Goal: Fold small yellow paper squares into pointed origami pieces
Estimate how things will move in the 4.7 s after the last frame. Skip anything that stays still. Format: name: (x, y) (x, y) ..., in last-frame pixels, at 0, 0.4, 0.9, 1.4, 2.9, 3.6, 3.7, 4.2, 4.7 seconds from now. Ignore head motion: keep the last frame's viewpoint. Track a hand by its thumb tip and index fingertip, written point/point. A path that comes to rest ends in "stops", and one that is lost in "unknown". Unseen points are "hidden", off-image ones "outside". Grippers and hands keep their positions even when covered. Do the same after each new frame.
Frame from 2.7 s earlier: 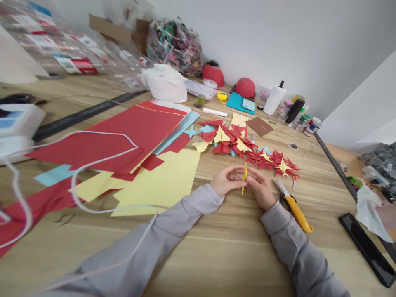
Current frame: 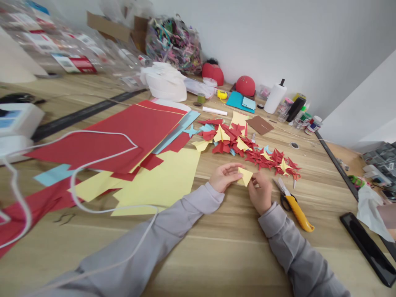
small yellow folded paper: (246, 176) (243, 176) (241, 176) (244, 175) (240, 184) (240, 184) (240, 184) (241, 183) (242, 191)
left hand: (243, 176)/(242, 166) (243, 177)/(241, 168) (239, 167)/(239, 169) (243, 175)/(239, 169) (243, 173)/(240, 174) (243, 173)/(241, 174) (243, 173)/(241, 174) (243, 174)/(243, 175) (245, 180)/(244, 183)

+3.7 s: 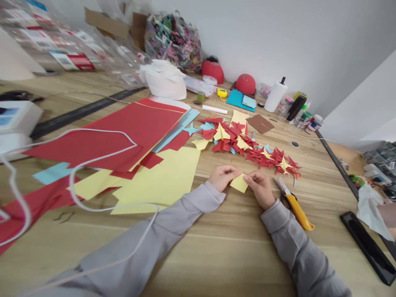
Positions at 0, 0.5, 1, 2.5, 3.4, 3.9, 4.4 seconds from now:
small yellow folded paper: (240, 183) (241, 182) (242, 190) (243, 191) (248, 185) (245, 187) (243, 186)
left hand: (243, 172)/(241, 173) (243, 173)/(243, 174) (245, 179)/(244, 182) (244, 180)/(245, 185) (242, 175)/(241, 178) (248, 180)/(244, 182) (245, 176)/(242, 178)
right hand: (245, 177)/(245, 181) (245, 177)/(245, 179) (244, 177)/(245, 179) (245, 176)/(247, 181) (252, 172)/(253, 177) (247, 176)/(248, 179) (246, 177)/(246, 178)

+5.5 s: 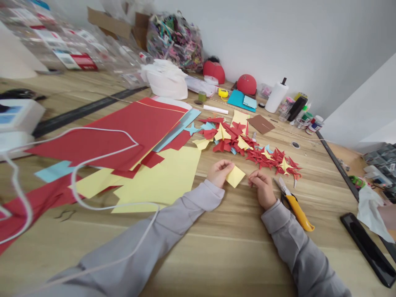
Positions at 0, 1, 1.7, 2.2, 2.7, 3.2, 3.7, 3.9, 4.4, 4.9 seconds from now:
small yellow folded paper: (236, 177) (244, 173) (247, 169) (246, 168) (246, 169) (247, 169) stops
left hand: (238, 165)/(233, 167) (244, 174)/(241, 157) (245, 173)/(244, 167) (245, 173)/(243, 166) (246, 176)/(244, 168) (243, 170)/(240, 168) (244, 173)/(240, 169) (243, 170)/(240, 168) (244, 171)/(240, 169) (246, 175)/(242, 172)

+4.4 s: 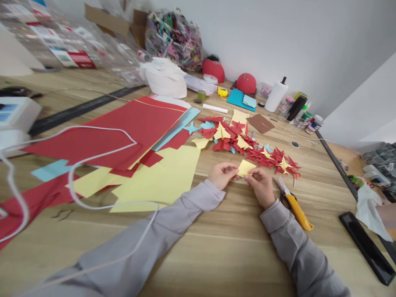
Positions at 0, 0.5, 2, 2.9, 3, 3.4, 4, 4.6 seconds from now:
left hand: (243, 171)/(239, 169) (245, 174)/(241, 171) (247, 179)/(241, 170) (245, 173)/(242, 168) (246, 176)/(242, 169) (245, 178)/(241, 169) (245, 176)/(241, 167) (247, 181)/(242, 169)
right hand: (245, 177)/(249, 174) (251, 172)/(253, 173) (248, 174)/(254, 170) (250, 172)/(256, 169) (250, 172)/(256, 169) (250, 172)/(255, 170) (251, 171)/(253, 169) (248, 174)/(250, 173)

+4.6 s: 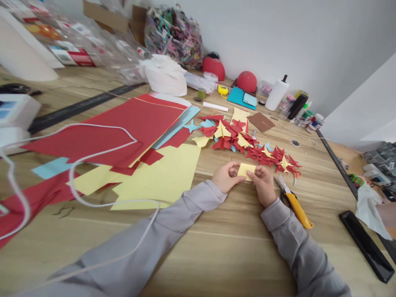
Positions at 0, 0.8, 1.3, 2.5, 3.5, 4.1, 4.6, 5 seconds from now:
right hand: (248, 173)/(251, 171) (247, 173)/(248, 177) (245, 174)/(245, 178) (250, 171)/(243, 178) (251, 170)/(246, 178) (254, 168)/(248, 177) (248, 172)/(245, 176) (245, 175)/(243, 180)

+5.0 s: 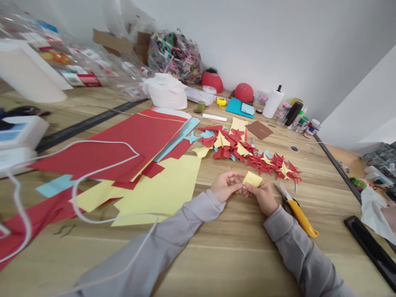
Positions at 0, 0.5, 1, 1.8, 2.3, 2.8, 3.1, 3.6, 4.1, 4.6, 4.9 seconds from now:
small yellow folded paper: (252, 180) (248, 180) (247, 178) (243, 182) (241, 180) (242, 179) (243, 179) (241, 177) (239, 176) (241, 181) (241, 183)
left hand: (247, 186)/(244, 177) (243, 180)/(240, 174) (243, 180)/(239, 175) (244, 186)/(239, 175) (242, 176)/(238, 171) (244, 178)/(239, 176) (244, 176)/(240, 176) (244, 176)/(241, 175) (245, 176)/(241, 181) (246, 178)/(244, 182) (245, 179)/(244, 184)
right hand: (245, 184)/(244, 188) (251, 177)/(243, 191) (248, 181)/(247, 188) (244, 185)/(244, 189) (247, 185)/(247, 172) (249, 183)/(249, 171) (248, 183)/(250, 169) (248, 185)/(244, 176) (247, 191)/(237, 187) (243, 184)/(244, 182) (243, 185)/(244, 184)

